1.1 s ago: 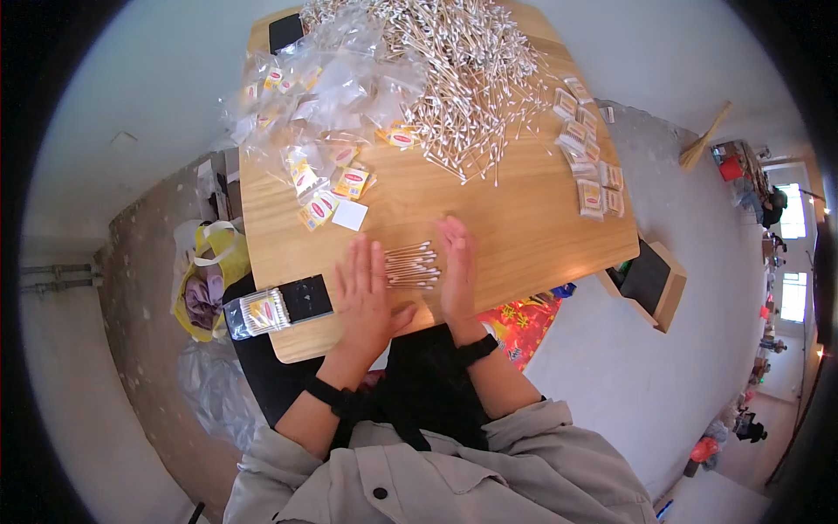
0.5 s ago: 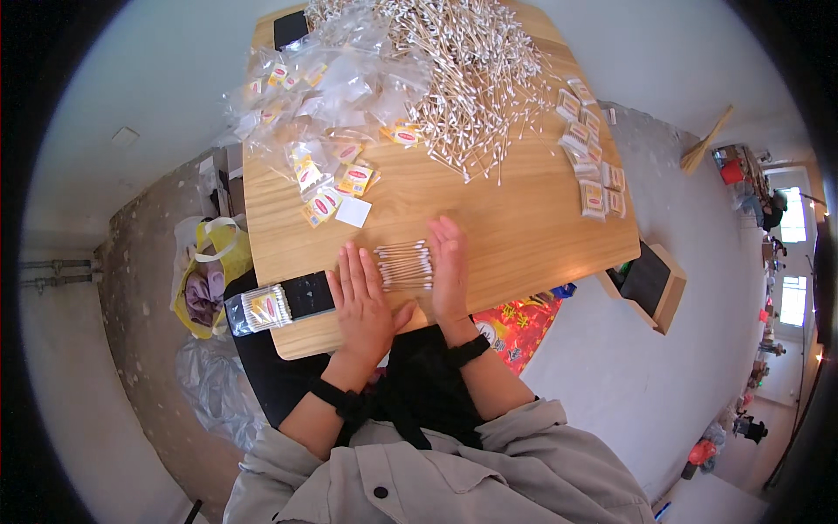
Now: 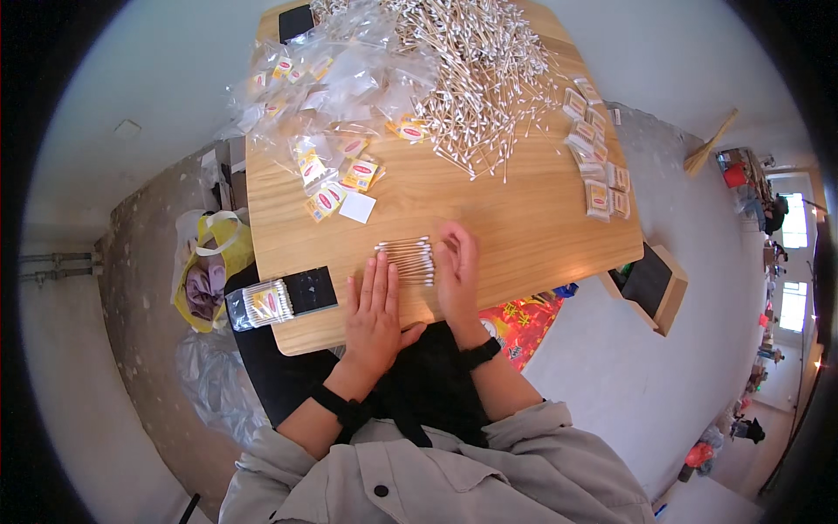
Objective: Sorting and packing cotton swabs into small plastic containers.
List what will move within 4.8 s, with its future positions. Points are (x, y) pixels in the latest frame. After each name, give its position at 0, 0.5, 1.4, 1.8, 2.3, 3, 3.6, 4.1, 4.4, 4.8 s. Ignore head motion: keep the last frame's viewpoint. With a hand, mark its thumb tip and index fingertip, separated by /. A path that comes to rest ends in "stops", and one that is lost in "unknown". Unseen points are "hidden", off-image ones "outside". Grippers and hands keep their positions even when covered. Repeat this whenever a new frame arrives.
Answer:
row of cotton swabs: (405, 262) (406, 262) (400, 261) (398, 264) (397, 262) (399, 260) (408, 259) (356, 277) (340, 283) (336, 283)
left hand: (421, 325)/(391, 264) (425, 327)/(384, 261) (417, 308)/(368, 241) (411, 294)/(359, 241) (408, 287)/(361, 240) (419, 298)/(371, 243) (434, 299)/(393, 239) (381, 312)/(338, 256) (370, 315)/(320, 262) (362, 311)/(317, 262)
right hand: (438, 247)/(445, 225) (441, 256)/(452, 239) (431, 235)/(426, 216) (435, 236)/(432, 215) (443, 232)/(433, 213) (426, 233)/(438, 215) (462, 203)/(465, 198) (365, 260)/(360, 245) (360, 255)/(356, 234) (335, 260)/(339, 236)

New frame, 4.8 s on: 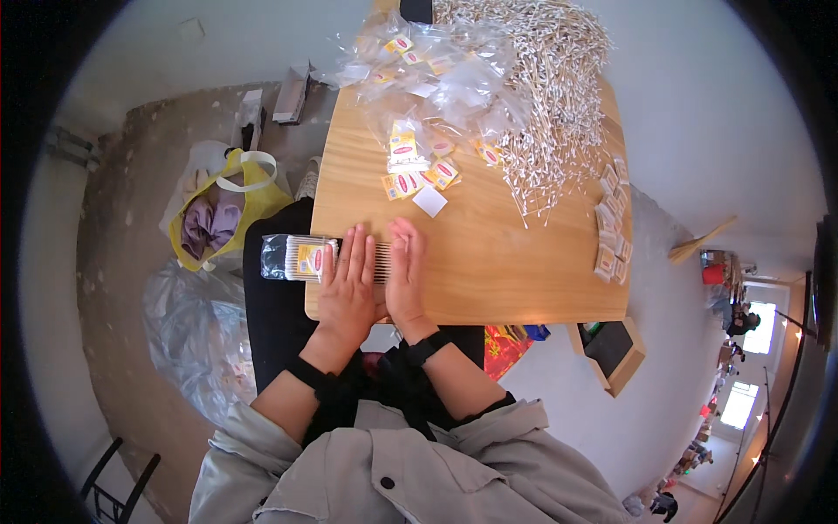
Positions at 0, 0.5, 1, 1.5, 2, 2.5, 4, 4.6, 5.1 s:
row of cotton swabs: (378, 263) (379, 263) (367, 262) (368, 262) (388, 264) (387, 263) (362, 260) (367, 262) (371, 264)
left hand: (389, 298)/(366, 237) (395, 302)/(367, 239) (355, 278)/(351, 233) (386, 291)/(375, 246) (407, 315)/(376, 247) (399, 308)/(378, 245) (348, 284)/(329, 230) (284, 249)/(254, 224) (378, 315)/(363, 241)
right hand: (393, 241)/(399, 221) (398, 238)/(404, 208) (396, 237)/(400, 206) (393, 238)/(400, 207) (416, 238)/(420, 218) (417, 242)/(412, 222) (394, 234)/(392, 204) unknown

